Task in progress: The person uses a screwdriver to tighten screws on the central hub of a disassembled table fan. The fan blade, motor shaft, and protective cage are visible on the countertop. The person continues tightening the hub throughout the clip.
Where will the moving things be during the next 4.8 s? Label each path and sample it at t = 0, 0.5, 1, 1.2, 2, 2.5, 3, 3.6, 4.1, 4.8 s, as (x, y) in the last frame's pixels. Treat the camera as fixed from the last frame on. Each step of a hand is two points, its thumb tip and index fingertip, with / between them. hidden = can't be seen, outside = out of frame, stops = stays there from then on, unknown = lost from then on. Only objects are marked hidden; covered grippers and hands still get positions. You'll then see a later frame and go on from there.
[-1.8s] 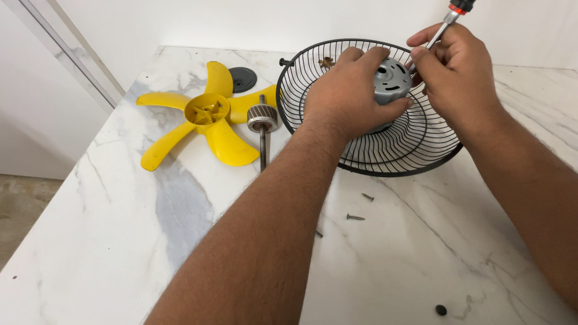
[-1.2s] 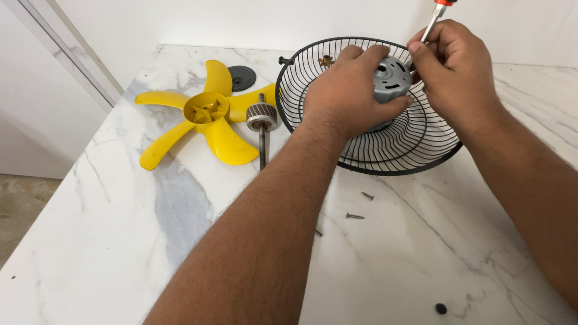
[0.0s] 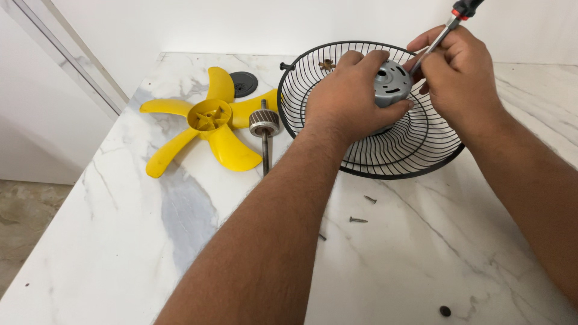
screwdriver with red and black handle: (452, 24) (448, 23) (445, 22) (438, 23) (444, 24) (446, 25) (447, 23) (432, 20) (439, 21) (449, 28)
right hand: (431, 58)/(414, 49) (424, 55)/(414, 47) (429, 56)/(415, 47) (414, 52)/(417, 49) (408, 59)/(413, 51) (414, 50)/(411, 51) (428, 55)/(409, 52) (415, 52)/(410, 47) (416, 58)/(417, 43) (436, 42)/(412, 44)

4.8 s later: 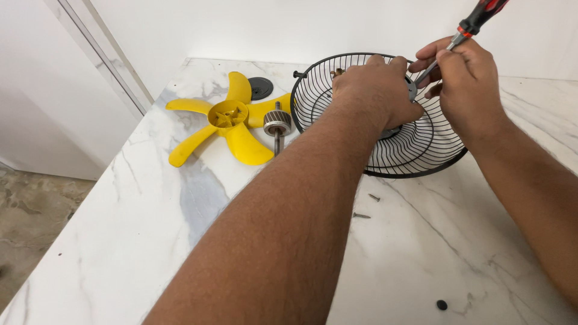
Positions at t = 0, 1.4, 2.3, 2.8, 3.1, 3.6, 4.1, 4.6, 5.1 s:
screwdriver with red and black handle: (457, 40) (454, 38) (450, 37) (459, 39) (452, 32) (449, 34) (459, 35) (465, 39) (476, 40)
left hand: (415, 116)/(396, 72) (409, 131)/(392, 75) (407, 128)/(391, 77) stops
right hand: (444, 52)/(422, 53) (440, 63)/(427, 58) (428, 58)/(430, 56) (441, 63)/(434, 47) (424, 58)/(430, 56) (433, 59)/(429, 57) (442, 63)/(427, 47) (432, 58)/(429, 58) (448, 49)/(441, 40)

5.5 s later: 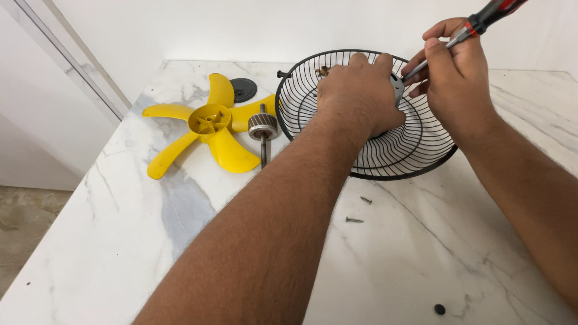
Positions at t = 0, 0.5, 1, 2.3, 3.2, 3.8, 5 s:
screwdriver with red and black handle: (461, 35) (456, 37) (457, 36) (443, 39) (436, 41) (439, 41) (435, 43)
right hand: (435, 42)/(430, 35) (435, 47)/(424, 41) (440, 44)/(426, 42) (437, 58)/(416, 58) (426, 57)/(407, 61) (431, 56)/(411, 57) (425, 53)/(405, 58)

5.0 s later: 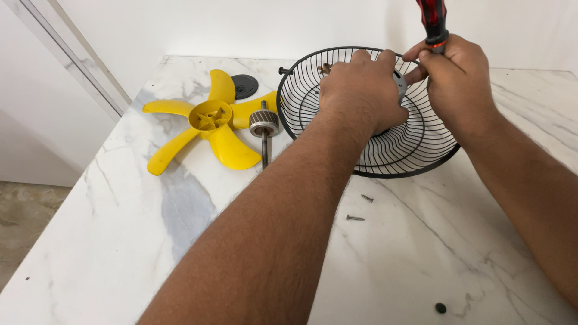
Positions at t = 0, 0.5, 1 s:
screwdriver with red and black handle: (437, 42) (427, 43) (448, 23)
right hand: (427, 52)/(407, 58) (438, 58)/(430, 63) (441, 32)/(442, 13)

